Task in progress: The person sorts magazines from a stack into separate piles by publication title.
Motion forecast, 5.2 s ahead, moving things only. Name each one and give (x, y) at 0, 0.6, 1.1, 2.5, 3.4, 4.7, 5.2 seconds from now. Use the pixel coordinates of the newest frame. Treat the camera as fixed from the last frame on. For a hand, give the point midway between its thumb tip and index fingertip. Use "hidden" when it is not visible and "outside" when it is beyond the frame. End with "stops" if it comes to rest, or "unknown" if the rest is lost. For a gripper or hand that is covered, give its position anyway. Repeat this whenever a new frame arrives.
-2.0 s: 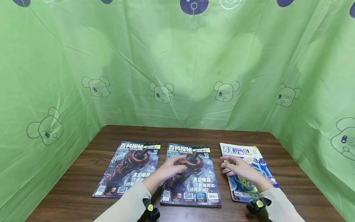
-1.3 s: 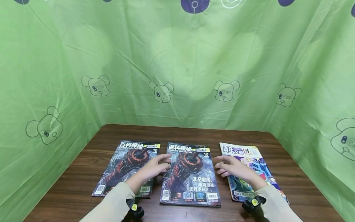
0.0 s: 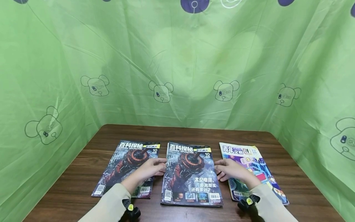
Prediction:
dark magazine with red space structure cover: (191, 172) (193, 172) (193, 171) (186, 165) (166, 163) (135, 165) (131, 166)
left hand: (165, 165) (166, 163) (167, 163) (159, 160) (140, 159) (111, 159) (106, 160)
right hand: (214, 168) (214, 166) (216, 162) (208, 160) (190, 160) (160, 160) (155, 163)

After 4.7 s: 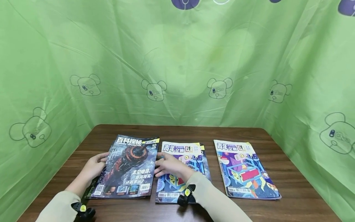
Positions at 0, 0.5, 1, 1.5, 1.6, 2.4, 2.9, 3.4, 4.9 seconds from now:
left hand: (104, 160) (99, 162) (98, 162) (98, 163) (98, 163) (105, 158) (118, 158) (129, 159) (156, 163)
right hand: (154, 159) (150, 163) (150, 165) (150, 165) (150, 165) (156, 161) (164, 161) (176, 161) (204, 161)

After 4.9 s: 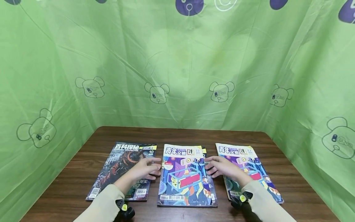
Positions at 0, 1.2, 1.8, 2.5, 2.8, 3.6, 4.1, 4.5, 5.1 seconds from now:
colorful illustrated magazine with white header: (184, 174) (185, 173) (189, 174) (191, 174) (191, 174) (193, 172) (193, 170) (198, 168) (209, 167)
left hand: (158, 165) (159, 164) (165, 167) (167, 169) (168, 169) (170, 169) (170, 168) (175, 166) (187, 164)
right hand: (206, 164) (212, 165) (212, 166) (212, 164) (212, 164) (211, 162) (213, 162) (218, 159) (230, 158)

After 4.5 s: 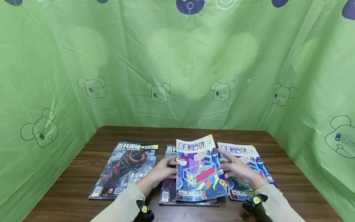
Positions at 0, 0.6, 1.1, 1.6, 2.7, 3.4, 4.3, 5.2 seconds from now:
colorful illustrated magazine with white header: (200, 167) (211, 166) (225, 165) (236, 166) (248, 169) stops
left hand: (176, 165) (188, 163) (201, 161) (212, 164) (228, 169) (230, 170) (222, 167) (197, 163)
right hand: (219, 158) (231, 158) (245, 156) (256, 157) (269, 163) (269, 165) (261, 158) (234, 158)

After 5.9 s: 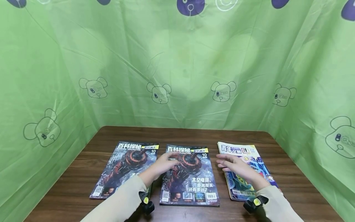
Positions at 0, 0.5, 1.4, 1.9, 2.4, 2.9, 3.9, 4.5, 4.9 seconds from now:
dark magazine with red space structure cover: (189, 173) (189, 173) (189, 173) (189, 174) (189, 173) (190, 172) (187, 169) (179, 167) (169, 166)
left hand: (178, 159) (166, 160) (162, 167) (163, 168) (164, 167) (164, 167) (162, 164) (154, 162) (145, 161)
right hand: (219, 160) (215, 162) (214, 165) (214, 164) (214, 165) (212, 166) (209, 165) (202, 164) (193, 163)

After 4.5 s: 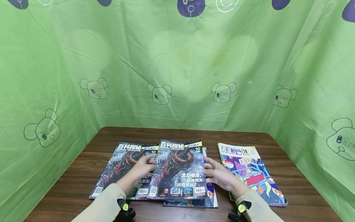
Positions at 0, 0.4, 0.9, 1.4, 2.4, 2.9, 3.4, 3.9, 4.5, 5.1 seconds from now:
dark magazine with red space structure cover: (179, 168) (169, 167) (159, 166) (148, 165) (130, 168) stops
left hand: (154, 162) (145, 161) (134, 161) (122, 160) (106, 161) (104, 162) (103, 163) (103, 164) (110, 158) (125, 159)
right hand: (202, 165) (194, 164) (182, 163) (171, 162) (154, 163) (153, 165) (153, 166) (154, 164) (157, 163) (166, 163)

